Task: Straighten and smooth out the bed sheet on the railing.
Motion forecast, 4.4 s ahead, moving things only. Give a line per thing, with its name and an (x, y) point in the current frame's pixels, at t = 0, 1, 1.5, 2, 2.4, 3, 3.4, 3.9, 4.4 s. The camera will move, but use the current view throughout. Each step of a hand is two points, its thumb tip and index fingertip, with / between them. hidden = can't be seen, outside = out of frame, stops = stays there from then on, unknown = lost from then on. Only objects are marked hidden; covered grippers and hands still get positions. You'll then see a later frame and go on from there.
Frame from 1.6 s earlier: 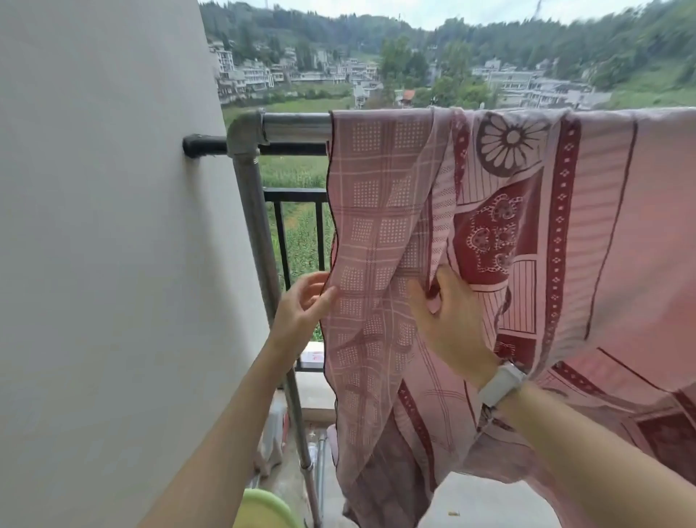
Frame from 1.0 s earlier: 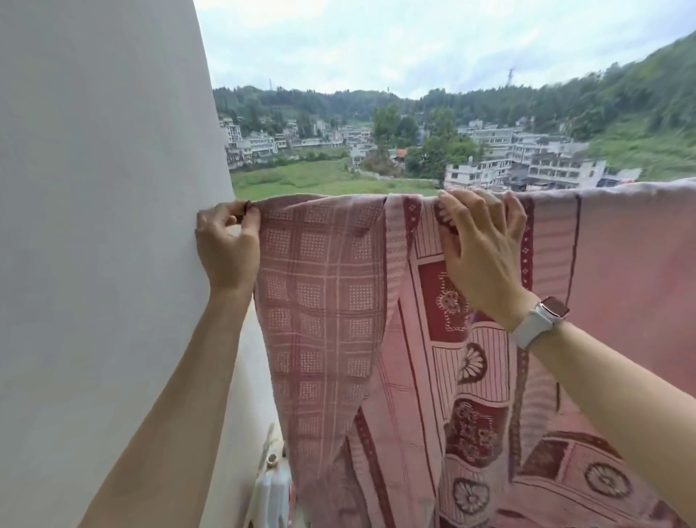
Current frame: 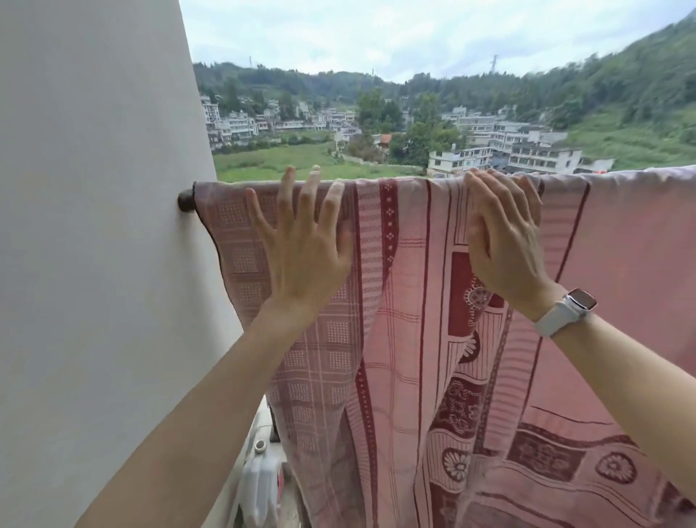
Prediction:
pink patterned bed sheet: (489, 348) outside outside outside outside outside outside outside outside
left hand: (350, 219)/(340, 187) outside outside outside outside outside outside outside outside
right hand: (476, 208)/(469, 176) outside outside outside outside outside outside outside outside

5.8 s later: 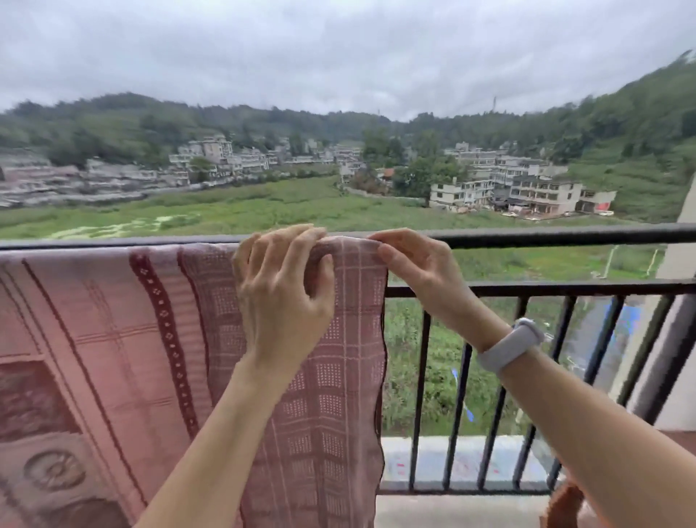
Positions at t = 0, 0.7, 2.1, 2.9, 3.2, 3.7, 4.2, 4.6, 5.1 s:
pink patterned bed sheet: (190, 381) (198, 411) (315, 409) (297, 412) (291, 426) (344, 443) (63, 407) stops
left hand: (329, 251)/(321, 233) (323, 321)/(319, 316) (362, 441)/(363, 455) (374, 456)/(395, 480) (375, 483)/(376, 501) outside/(292, 500) outside outside outside
right hand: (373, 252)/(361, 242) (357, 292)/(339, 281) (372, 383)/(381, 385) (388, 410)/(400, 410) (396, 425)/(385, 419) (409, 441)/(401, 441) (71, 520)/(17, 497) outside outside

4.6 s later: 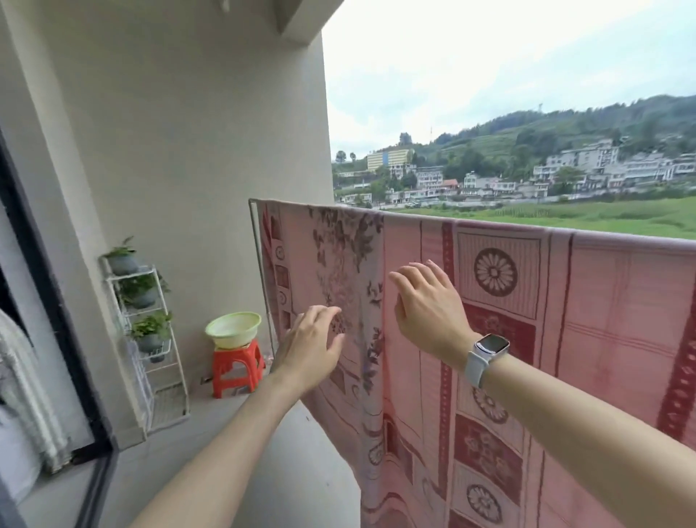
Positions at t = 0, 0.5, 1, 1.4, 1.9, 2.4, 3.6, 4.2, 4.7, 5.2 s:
pink patterned bed sheet: (424, 359) (424, 359) (366, 287) (367, 283) (360, 276) (348, 276) (277, 229) (274, 227) (258, 217) (259, 222)
left hand: (342, 331)/(339, 306) (347, 224)/(351, 208) (346, 217)/(351, 205) (319, 206)/(322, 205) (334, 207)/(336, 207) (320, 214)/(324, 202) (235, 212)/(237, 208) (257, 203)/(262, 197) (245, 194)/(251, 191) (248, 199)/(255, 198)
right hand: (405, 299)/(396, 284) (386, 237)/(390, 212) (381, 210)/(395, 208) (381, 210)/(397, 216) (358, 212)/(371, 201) (345, 217)/(359, 209) (256, 210)/(255, 203) (261, 197)/(261, 197) (250, 185)/(251, 185) (251, 199)/(254, 196)

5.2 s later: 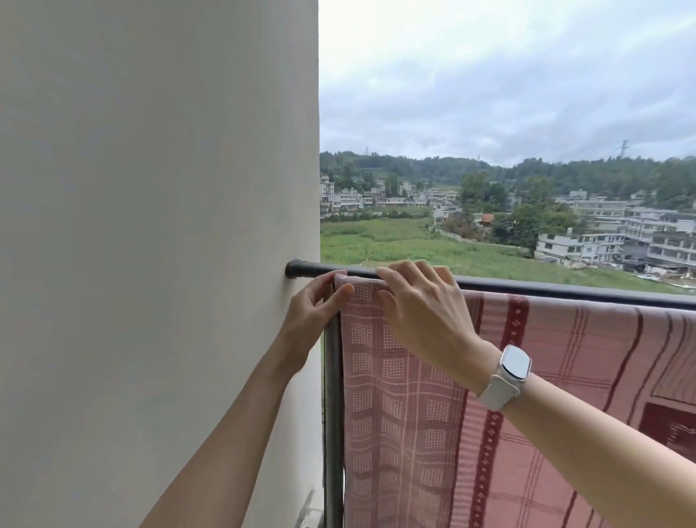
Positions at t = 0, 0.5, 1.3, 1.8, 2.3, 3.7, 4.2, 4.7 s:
pink patterned bed sheet: (522, 408) (506, 405) (474, 444) (492, 436) (467, 436) outside stops
left hand: (356, 285)/(351, 274) (303, 253)/(309, 260) (304, 385)/(306, 389) (316, 480)/(318, 486) (307, 479)/(280, 449) (678, 388)/(655, 346) outside outside
right hand: (382, 288)/(382, 270) (348, 274)/(345, 272) (350, 449)/(336, 412) outside/(354, 507) outside/(379, 501) outside outside outside

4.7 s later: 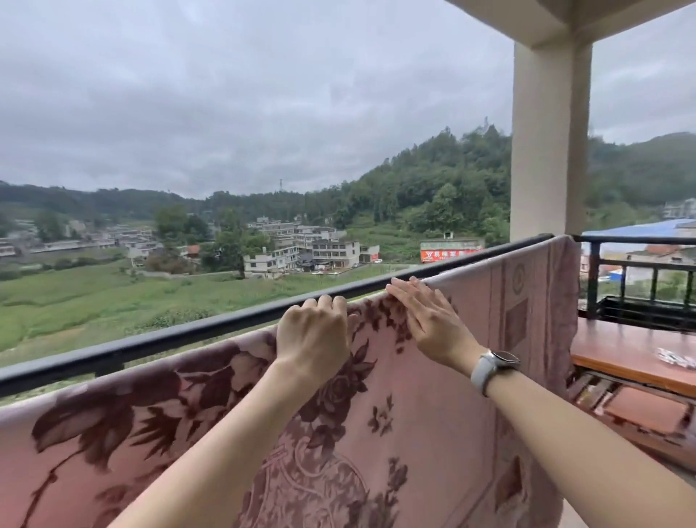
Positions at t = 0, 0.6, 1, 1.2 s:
pink patterned bed sheet: (348, 414) (348, 414) (348, 414) (444, 355)
left hand: (350, 310)/(335, 306) (434, 294)/(425, 289) (483, 283)/(465, 276) (499, 277)/(482, 271)
right hand: (407, 311)/(386, 282) (508, 311)/(487, 285) (545, 306)/(530, 291) (537, 289)/(528, 281)

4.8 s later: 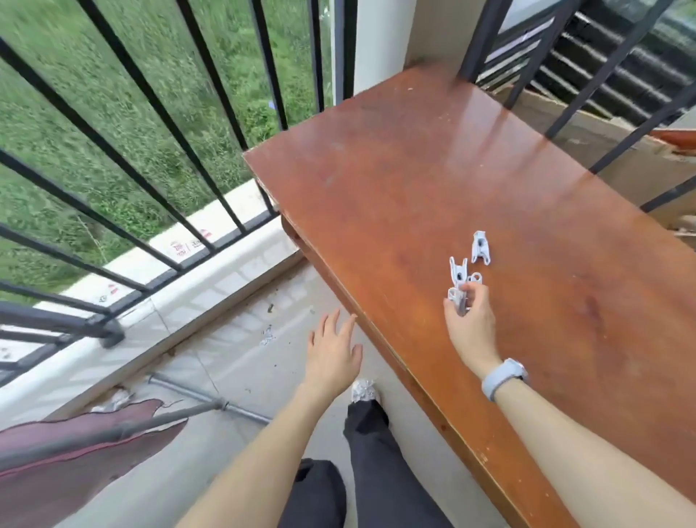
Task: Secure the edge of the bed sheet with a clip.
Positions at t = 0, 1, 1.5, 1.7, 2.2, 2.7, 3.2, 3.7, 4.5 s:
pink patterned bed sheet: (65, 457) outside hidden hidden hidden hidden hidden hidden hidden
white plastic clip: (458, 299) outside outside outside outside outside outside outside outside
white plastic clip: (474, 282) hidden hidden hidden hidden hidden hidden hidden (461, 277)
left hand: (358, 338)/(353, 309) outside outside outside outside outside outside outside (404, 338)/(399, 307)
right hand: (450, 299)/(459, 287) outside outside outside outside outside outside outside (459, 285)/(472, 282)

